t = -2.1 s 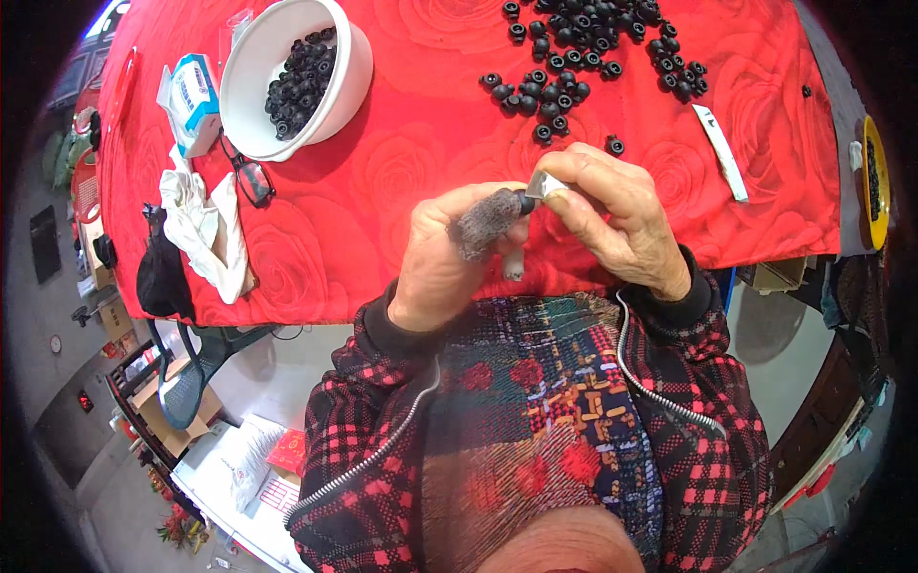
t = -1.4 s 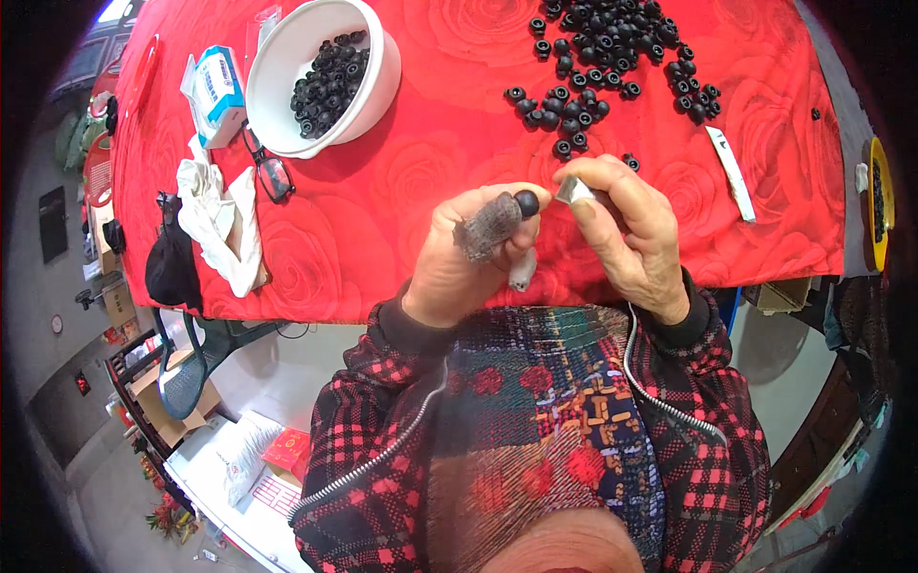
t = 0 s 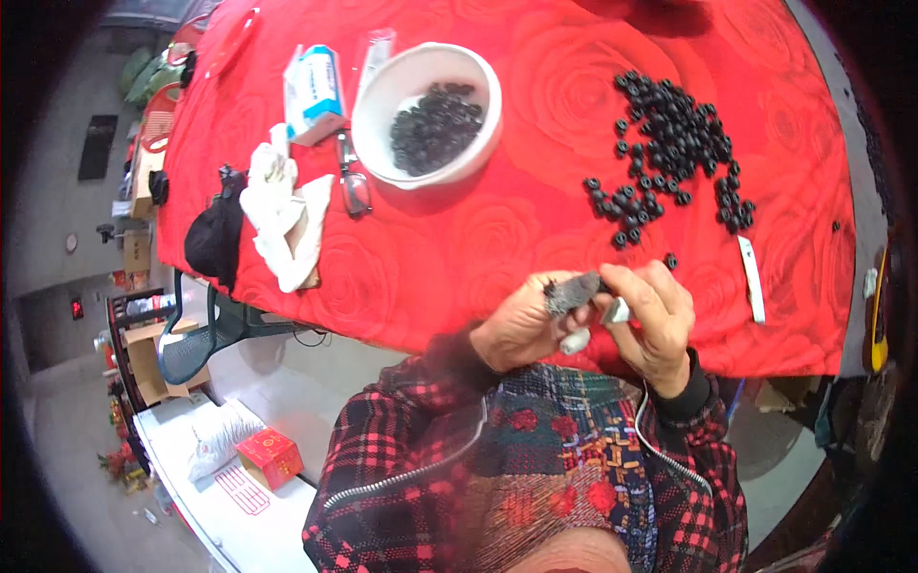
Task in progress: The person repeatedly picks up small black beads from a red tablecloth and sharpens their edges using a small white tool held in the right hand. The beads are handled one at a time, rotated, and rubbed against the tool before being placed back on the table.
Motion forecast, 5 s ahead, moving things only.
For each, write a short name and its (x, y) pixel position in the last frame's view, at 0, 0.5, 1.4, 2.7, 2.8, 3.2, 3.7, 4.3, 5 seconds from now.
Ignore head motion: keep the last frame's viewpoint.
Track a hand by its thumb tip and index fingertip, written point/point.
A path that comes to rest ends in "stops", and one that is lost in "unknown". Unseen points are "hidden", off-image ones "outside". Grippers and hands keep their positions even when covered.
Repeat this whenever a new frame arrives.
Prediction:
small blade with white wrapped handle: (617, 309) (635, 319) (642, 281) (620, 266) (620, 266) (621, 273) (621, 268) (604, 299) (619, 264)
small black bead: (591, 185) (591, 185) (597, 177) (602, 275) (602, 274) (600, 278) (604, 277) (589, 257) (598, 269)
left hand: (580, 289)/(596, 295) (483, 216)/(498, 200) (594, 193)/(598, 175) (595, 286)/(602, 258) (591, 287)/(604, 259) (585, 279)/(598, 265) (575, 272)/(600, 261) (564, 255)/(590, 249) (572, 263)/(596, 252)
right hand: (603, 304)/(610, 269) (607, 292)/(622, 291) (625, 282)/(637, 255) (621, 283)/(624, 253) (621, 283)/(624, 253) (622, 288)/(622, 261) (623, 281)/(620, 257) (604, 309)/(600, 289) (619, 277)/(621, 253)

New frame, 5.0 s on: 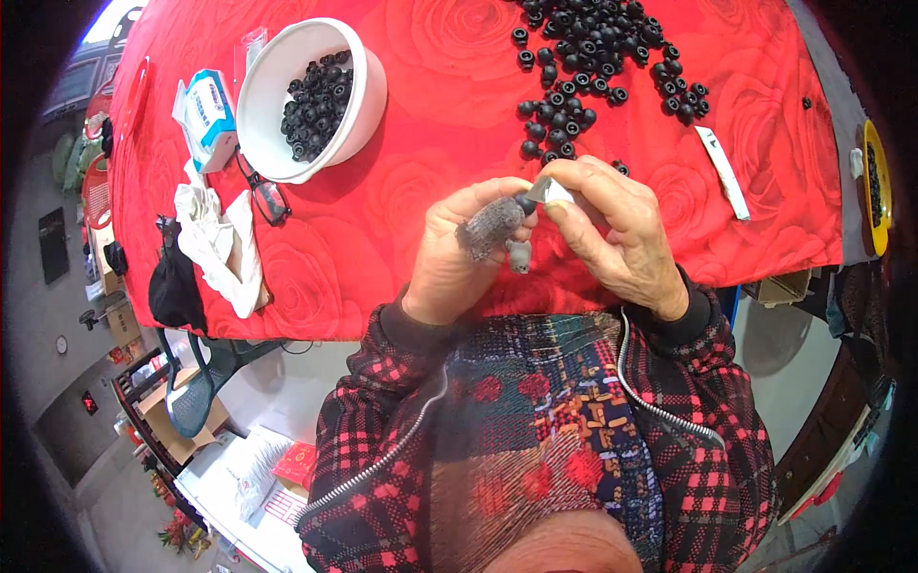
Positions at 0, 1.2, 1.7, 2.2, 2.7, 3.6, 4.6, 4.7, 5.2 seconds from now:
small blade with white wrapped handle: (551, 191) (544, 189) (546, 184) (528, 254) (559, 193) (580, 245) (561, 199) (559, 201) (553, 199)
small black bead: (525, 203) (519, 196) (523, 199) (496, 180) (508, 193) (533, 222) stops
left hand: (493, 205)/(522, 183) (501, 202)/(519, 182) (505, 203)/(522, 183) (484, 195)/(501, 173) (520, 224)/(519, 190) (516, 241)/(535, 218) (509, 225)/(536, 207) stops
right hand: (555, 206)/(549, 178) (548, 205)/(545, 171) (548, 204)/(545, 170) (550, 248)/(538, 224) (531, 211)/(527, 193) (531, 245)/(532, 203) (572, 211)/(559, 182) (566, 211)/(555, 184) (561, 215)/(555, 188)

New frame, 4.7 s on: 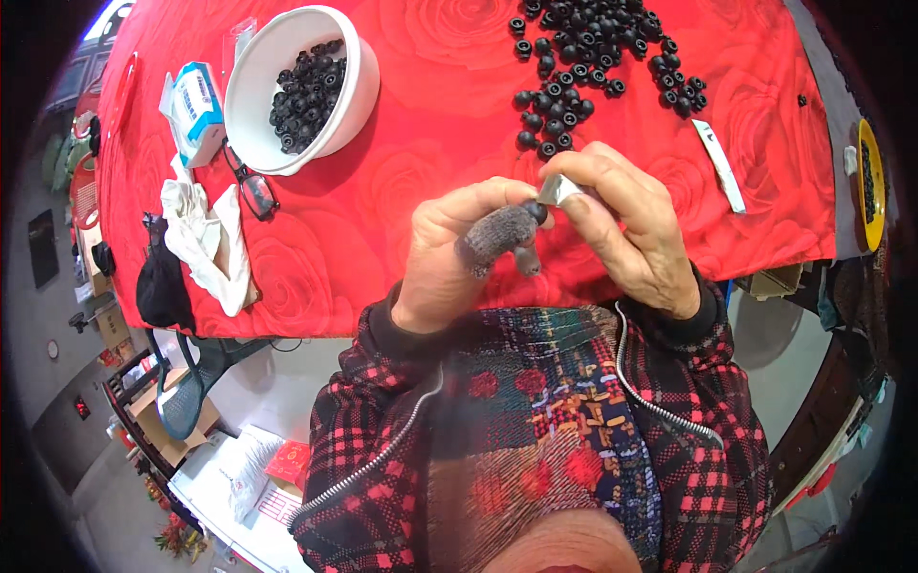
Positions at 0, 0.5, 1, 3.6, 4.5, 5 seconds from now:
small blade with white wrapped handle: (559, 191) (552, 189) (553, 194) (577, 159) (622, 151) (618, 186)
small black bead: hidden hidden hidden hidden (529, 120) (531, 150)
left hand: (509, 214)/(534, 195) (510, 214)/(533, 194) (503, 205)/(529, 193) outside (524, 148)/(526, 127) (503, 151)/(536, 146)
right hand: (567, 201)/(555, 173) (561, 205)/(554, 178) (561, 214)/(550, 196) (564, 169)/(561, 149) (597, 152)/(582, 151) (574, 185)/(579, 153)

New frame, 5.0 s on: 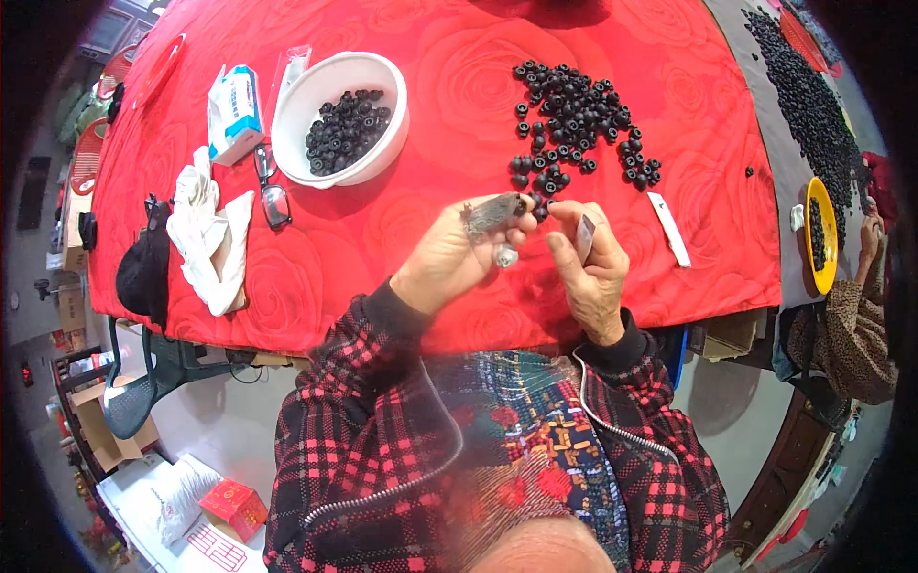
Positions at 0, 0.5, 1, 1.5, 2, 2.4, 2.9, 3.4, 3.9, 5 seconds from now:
small blade with white wrapped handle: (584, 236) (562, 298) (575, 296) (567, 353) (563, 306) (542, 297) (539, 291) (536, 286) (533, 281) (549, 278)
small black bead: (521, 205) (534, 288) (535, 296) (524, 332) (524, 322) (525, 311) (522, 303) (521, 297) (519, 291) (500, 265)
left hand: (500, 203)/(524, 203) (508, 288)/(532, 282) (499, 277)/(533, 286) (510, 334)/(530, 320) (512, 333)/(530, 312) (512, 321)/(528, 299) (506, 312)/(524, 291) (506, 304)/(522, 286) (502, 296)/(519, 282) (485, 269)/(505, 259)
right hand: (550, 235)/(556, 210) (529, 299)/(530, 267) (528, 313)/(536, 282) (521, 345)/(522, 317) (562, 320)/(552, 281) (550, 307)/(545, 283) (546, 301)/(542, 281) (543, 295)/(539, 276) (540, 290)/(533, 272) (538, 298)/(533, 265)

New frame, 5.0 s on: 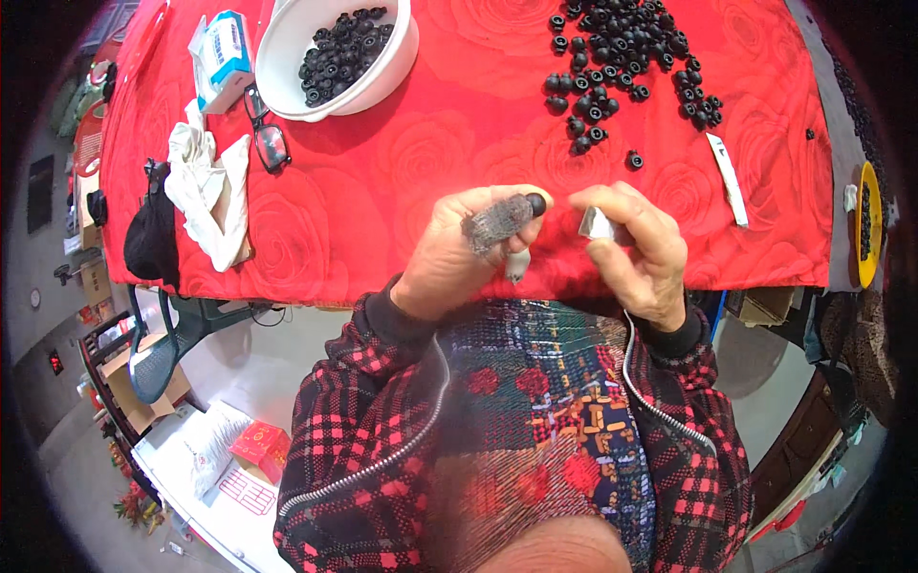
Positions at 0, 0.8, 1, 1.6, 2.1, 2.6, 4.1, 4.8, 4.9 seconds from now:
small blade with white wrapped handle: (597, 225) (578, 209) (574, 208) (575, 210) (576, 206) (576, 207) (595, 308) (603, 305) (605, 302)
small black bead: (535, 205) (550, 222) (549, 221) (550, 218) (551, 216) (551, 216) (557, 285) (560, 257) (564, 250)
left hand: (516, 210)/(541, 197) (526, 229)/(550, 205) (526, 227)/(550, 205) unknown
right hand: (582, 248)/(577, 208) (575, 231)/(577, 186) (574, 230)/(576, 186) (574, 231)/(578, 193) (570, 227)/(577, 188) (571, 228)/(577, 189) (562, 306)/(555, 270) (559, 275)/(564, 238) (559, 276)/(569, 243)

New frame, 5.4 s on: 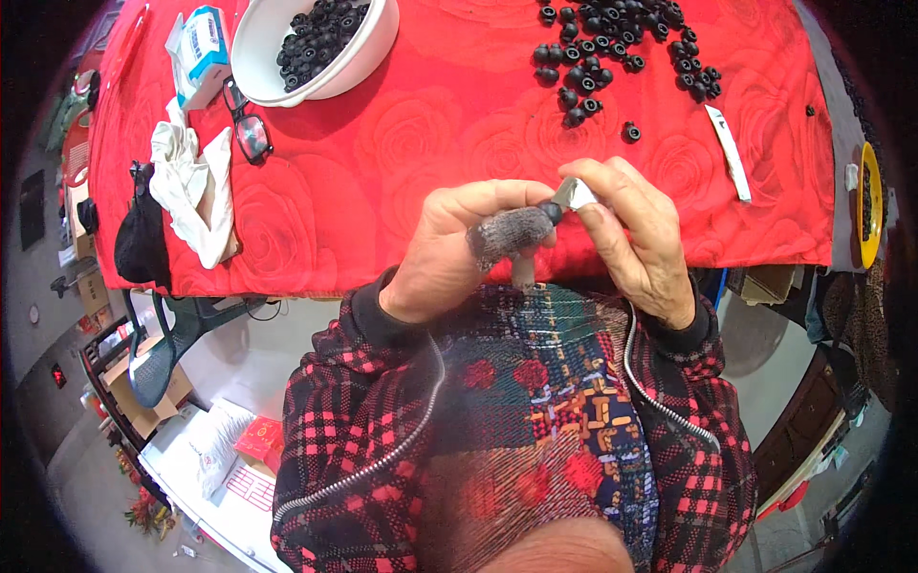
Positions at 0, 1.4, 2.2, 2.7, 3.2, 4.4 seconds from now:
small blade with white wrapped handle: (575, 195) (573, 197) (540, 230) (566, 221) (587, 161) (600, 181)
small black bead: (549, 212) (552, 214) (527, 177) (542, 189) hidden hidden
left hand: (529, 219)/(554, 198) (526, 217)/(554, 194) (505, 184)/(535, 172) (518, 183)/(545, 190) (295, 90)/(292, 53) (550, 222)/(552, 182)
right hand: (582, 206)/(575, 175) (580, 209)/(570, 184) (557, 237)/(546, 215) (554, 215)/(553, 169) (577, 174)/(584, 144) (600, 194)/(584, 177)

